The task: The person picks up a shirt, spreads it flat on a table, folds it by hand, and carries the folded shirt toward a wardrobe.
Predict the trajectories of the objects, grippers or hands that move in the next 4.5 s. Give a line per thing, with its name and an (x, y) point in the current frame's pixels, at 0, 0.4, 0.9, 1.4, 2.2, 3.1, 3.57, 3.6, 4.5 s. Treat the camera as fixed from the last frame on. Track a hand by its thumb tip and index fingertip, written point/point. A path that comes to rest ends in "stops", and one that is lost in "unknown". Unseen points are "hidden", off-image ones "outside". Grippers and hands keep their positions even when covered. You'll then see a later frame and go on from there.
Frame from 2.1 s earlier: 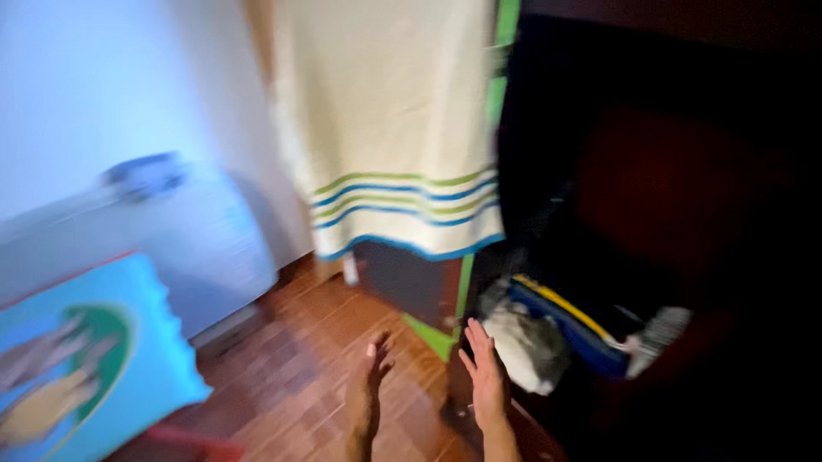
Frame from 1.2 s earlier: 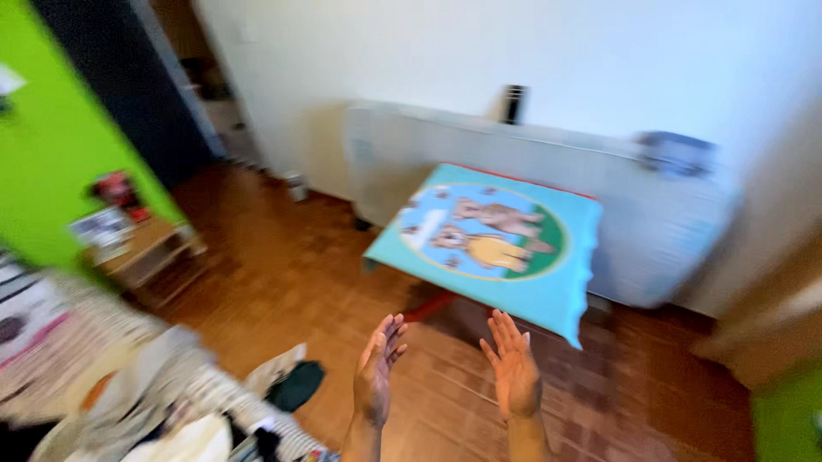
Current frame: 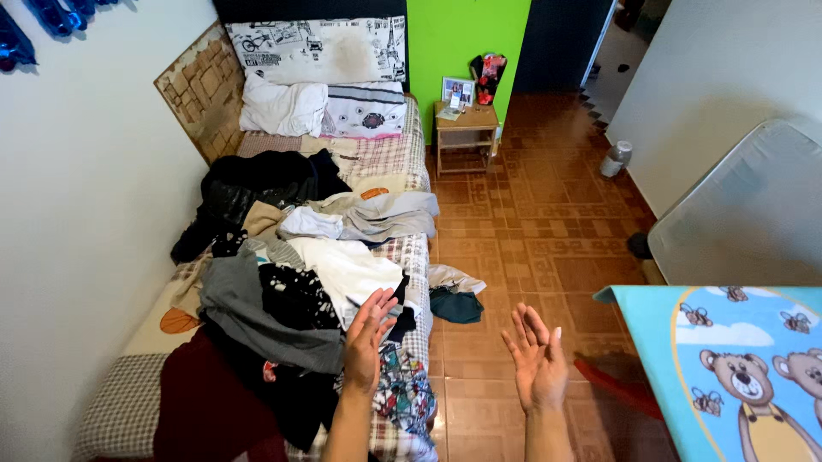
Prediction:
white and dark green striped T-shirt: (455, 294) (455, 294) (455, 294) (455, 294) (455, 294) (436, 288) (452, 270) (452, 270) (376, 274)
left hand: (372, 308)/(382, 290) (404, 270)/(412, 256) (437, 191)/(442, 186) (435, 181)/(440, 177) (435, 229)/(438, 231) (432, 293)/(428, 290) (444, 257)/(438, 261) (444, 255)/(436, 257) (355, 258)/(357, 256)
right hand: (562, 329)/(529, 308) (583, 291)/(551, 276) (586, 210)/(566, 208) (575, 193)/(553, 189) (520, 227)/(505, 231) (471, 277)/(463, 285) (460, 259)/(450, 264) (460, 257)/(450, 262) (392, 249)/(386, 255)

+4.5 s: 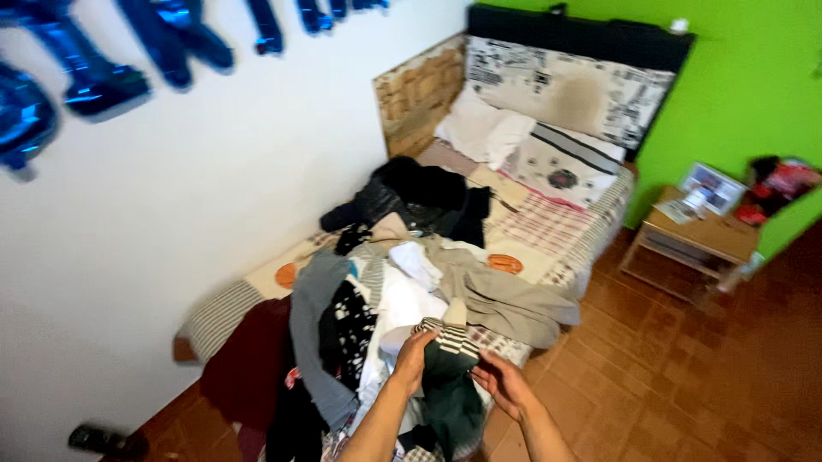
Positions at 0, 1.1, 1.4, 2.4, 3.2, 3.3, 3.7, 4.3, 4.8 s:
white and dark green striped T-shirt: (447, 366) (445, 393) outside outside outside outside outside outside outside
left hand: (436, 334)/(443, 333) (371, 360)/(387, 356) (458, 398)/(464, 395) outside outside outside outside unknown
right hand: (485, 352)/(476, 352) (526, 363)/(517, 365) outside unknown

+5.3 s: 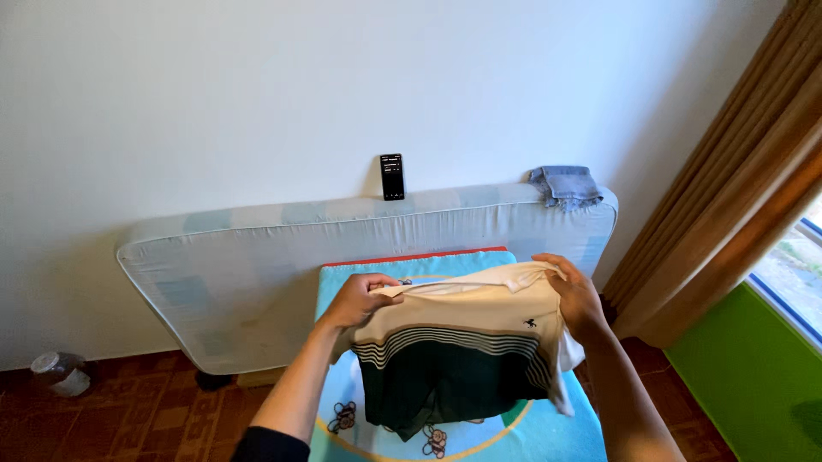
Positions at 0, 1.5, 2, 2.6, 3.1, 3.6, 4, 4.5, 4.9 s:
white and dark green striped T-shirt: (456, 353) (418, 328) (424, 327) (422, 385) (423, 390) (432, 400) (440, 425) (390, 415) (394, 424)
left hand: (403, 299)/(398, 292) (297, 257)/(291, 261) (262, 236)/(266, 262) (285, 291)/(274, 303) (283, 314)/(278, 316) (332, 359)/(336, 368) (427, 359)/(430, 361) (369, 336)/(390, 332) (299, 366)/(303, 347)
right hand: (548, 273)/(536, 263) (520, 267)/(516, 257) (536, 217)/(526, 228) (509, 273)/(510, 272) (512, 288)/(514, 292) (481, 312)/(470, 324) (425, 379)/(416, 379) (420, 405)/(418, 377) (457, 341)/(461, 341)

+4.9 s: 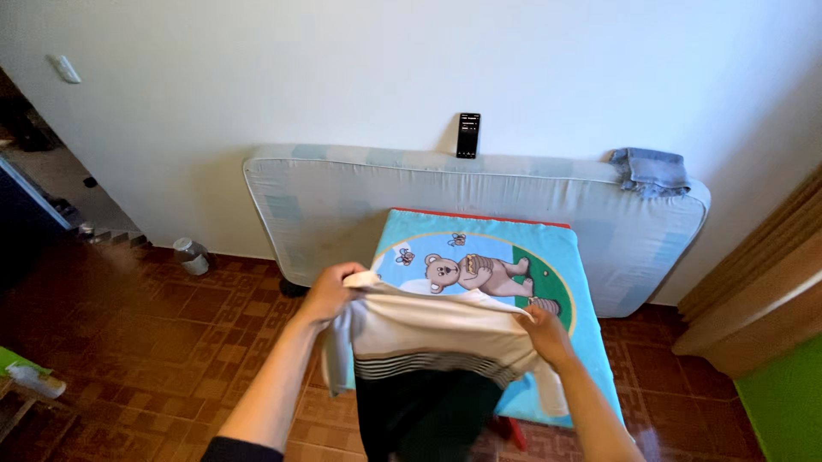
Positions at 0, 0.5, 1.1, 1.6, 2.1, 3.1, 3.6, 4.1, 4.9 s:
white and dark green striped T-shirt: (439, 370) (450, 367) (447, 381) (444, 378) (448, 398) (460, 410) (457, 400) (469, 405) (478, 336)
left hand: (368, 296)/(373, 281) (345, 297)/(349, 292) (348, 306)/(348, 307) (346, 297)/(356, 323) (363, 338)/(361, 344) (341, 357)/(338, 342) (348, 347)/(332, 324) (343, 330)/(333, 317) (376, 246)/(361, 238)
right hand: (515, 316)/(518, 317) (549, 319)/(549, 313) (559, 334)/(557, 329) (554, 344)/(557, 348) (558, 370)/(561, 370) (595, 403)/(611, 384) (608, 394)/(633, 372) (630, 367)/(656, 344) (619, 281)/(643, 271)

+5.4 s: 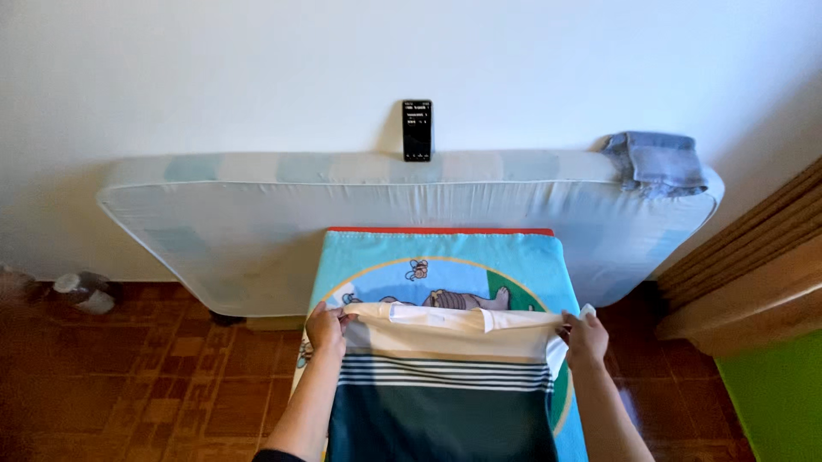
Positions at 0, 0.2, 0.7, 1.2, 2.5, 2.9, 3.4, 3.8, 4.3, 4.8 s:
white and dark green striped T-shirt: (446, 385) (446, 382) (445, 365) (446, 360) (446, 386) (445, 396) (442, 387) (447, 386) (443, 389) (447, 396)
left hand: (338, 309)/(325, 298) (351, 305)/(338, 298) (358, 290)/(352, 282) (394, 283)/(392, 283) (352, 373)/(331, 367) (346, 430)/(336, 440) outside outside outside outside
right hand: (565, 311)/(583, 305) (550, 308)/(563, 305) (530, 307)/(545, 297) (488, 287)/(488, 286) (540, 388)/(561, 382) (543, 446)/(555, 452) outside outside outside outside

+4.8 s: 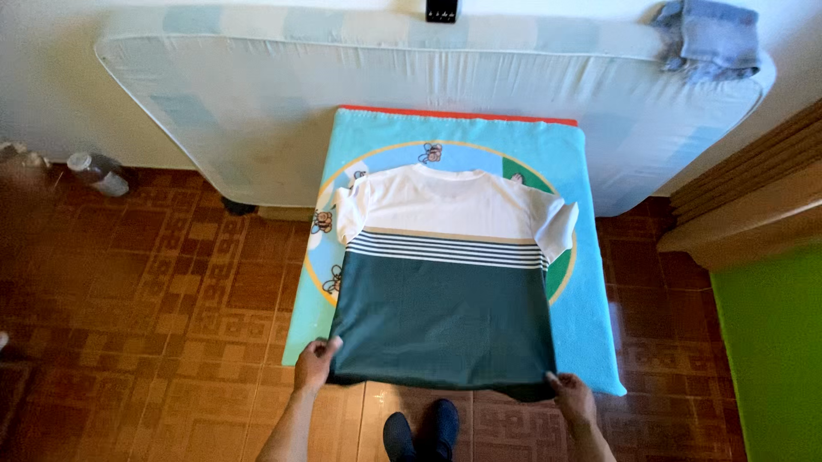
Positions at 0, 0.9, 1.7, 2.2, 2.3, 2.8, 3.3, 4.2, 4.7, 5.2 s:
left hand: (336, 341)/(327, 347) (335, 322)/(333, 306) (338, 290)/(339, 278) (345, 282)/(339, 274) (345, 281)/(338, 273) (421, 320)/(413, 295) (339, 321)/(319, 299) (341, 249)/(341, 245) (346, 246)/(348, 241) (420, 286)/(412, 264)
right hand: (549, 366)/(552, 373) (530, 330)/(527, 319) (541, 304)/(536, 293) (531, 286)/(534, 277) (535, 283)/(536, 278) (445, 323)/(458, 300) (516, 328)/(541, 313) (551, 250)/(545, 243) (558, 244)/(549, 241) (445, 290)/(459, 266)

